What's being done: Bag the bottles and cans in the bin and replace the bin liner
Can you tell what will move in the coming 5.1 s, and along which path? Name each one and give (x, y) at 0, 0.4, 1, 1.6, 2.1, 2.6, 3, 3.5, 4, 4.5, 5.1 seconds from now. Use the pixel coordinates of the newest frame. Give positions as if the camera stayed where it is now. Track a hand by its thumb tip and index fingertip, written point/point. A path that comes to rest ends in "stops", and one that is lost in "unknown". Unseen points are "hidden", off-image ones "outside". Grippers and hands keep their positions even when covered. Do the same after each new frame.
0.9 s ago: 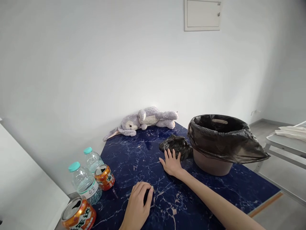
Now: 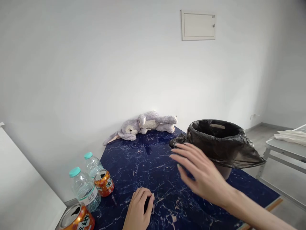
mauve plastic waste bin: (215, 151) (213, 155) (153, 162) stops
translucent black bin liner: (220, 143) (211, 144) (151, 156) (151, 155) (151, 155) (151, 155) (151, 155) (151, 155) (156, 155) stops
left hand: (153, 197)/(154, 203) (152, 197)/(153, 203) (151, 194)/(152, 198) (150, 192)/(151, 195) (150, 192)/(151, 195) (147, 189)/(145, 198) (134, 184)/(132, 182) (131, 191)/(133, 185) (128, 191)/(126, 179) (124, 183)/(118, 171) (92, 154)/(84, 151)
right hand: (179, 168)/(168, 155) (209, 144)/(208, 139) (160, 155)/(152, 146) (165, 167)/(171, 141) (173, 177)/(169, 156) (183, 166)/(179, 170) (183, 168)/(182, 173) (182, 167)/(180, 172) (182, 167)/(180, 172) stops

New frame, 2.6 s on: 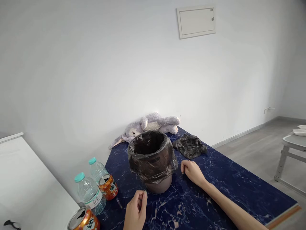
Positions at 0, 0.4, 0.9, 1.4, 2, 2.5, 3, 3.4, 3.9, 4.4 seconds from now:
clear bottle with teal cap: (99, 172) (99, 172) (99, 172) (99, 172) (99, 172) (99, 172) (101, 170) (111, 125) (148, 147) hidden
left hand: (148, 193)/(147, 201) (134, 188)/(133, 186) (133, 195)/(135, 189) (129, 195)/(127, 183) (124, 188)/(119, 176) (95, 159)/(89, 157) (98, 154)/(98, 153) (101, 120)/(96, 114) (150, 140)/(149, 135) (122, 140)/(121, 141)

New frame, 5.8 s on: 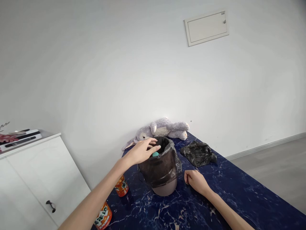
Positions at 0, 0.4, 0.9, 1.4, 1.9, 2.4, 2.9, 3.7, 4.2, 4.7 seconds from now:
orange soda can: (121, 187) (121, 187) (119, 167) (151, 153) (153, 155) (153, 155) hidden hidden hidden hidden
orange soda can: (103, 216) (103, 216) (103, 216) (103, 216) (103, 212) (131, 140) (154, 156) stops
left hand: (158, 145)/(157, 141) (125, 167)/(124, 162) (120, 166)/(117, 160) (139, 152)/(133, 140) (101, 220)/(107, 198) (133, 141)/(127, 134) (118, 157)/(116, 159) (125, 204)/(126, 194) (126, 200)/(125, 192) (125, 199)/(123, 190)
right hand: (190, 177)/(187, 183) (190, 178)/(187, 184) (190, 177)/(187, 184) (190, 177)/(187, 184) (190, 177)/(187, 183) (190, 177)/(187, 183) (189, 177)/(186, 183) (190, 178)/(187, 184) (185, 176)/(184, 178) (172, 156)/(168, 157)

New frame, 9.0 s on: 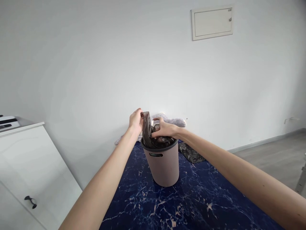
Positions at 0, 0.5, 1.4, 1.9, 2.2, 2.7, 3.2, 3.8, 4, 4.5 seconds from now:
translucent black bin liner: (155, 136) (157, 132) (150, 119) (135, 199) (136, 203) (144, 198) (148, 204) (166, 201) (162, 201) (155, 200)
right hand: (153, 131)/(154, 123) (155, 120)/(155, 124) (134, 66)/(128, 70) unknown

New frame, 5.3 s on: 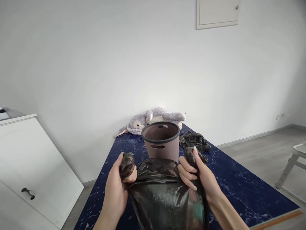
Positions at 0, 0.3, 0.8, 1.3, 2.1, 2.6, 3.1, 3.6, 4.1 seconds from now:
translucent black bin liner: (166, 197) (169, 199) (164, 200) (179, 204) (170, 203) (162, 208) (162, 207) (166, 203) (161, 199)
left hand: (127, 155)/(126, 173) (161, 174)/(149, 160) (159, 160)/(155, 171) (167, 184)/(163, 180) (156, 173)/(153, 161) (156, 168)/(167, 153) (149, 172)/(173, 154) (169, 181)/(148, 138) (152, 173)/(151, 151)
right hand: (192, 150)/(195, 173) (172, 164)/(172, 172) (168, 173)/(162, 156) (182, 158)/(176, 163) (162, 156)/(157, 162) (157, 180)/(155, 176) (148, 174)/(147, 172) (152, 148)/(147, 148) (159, 144)/(155, 141)

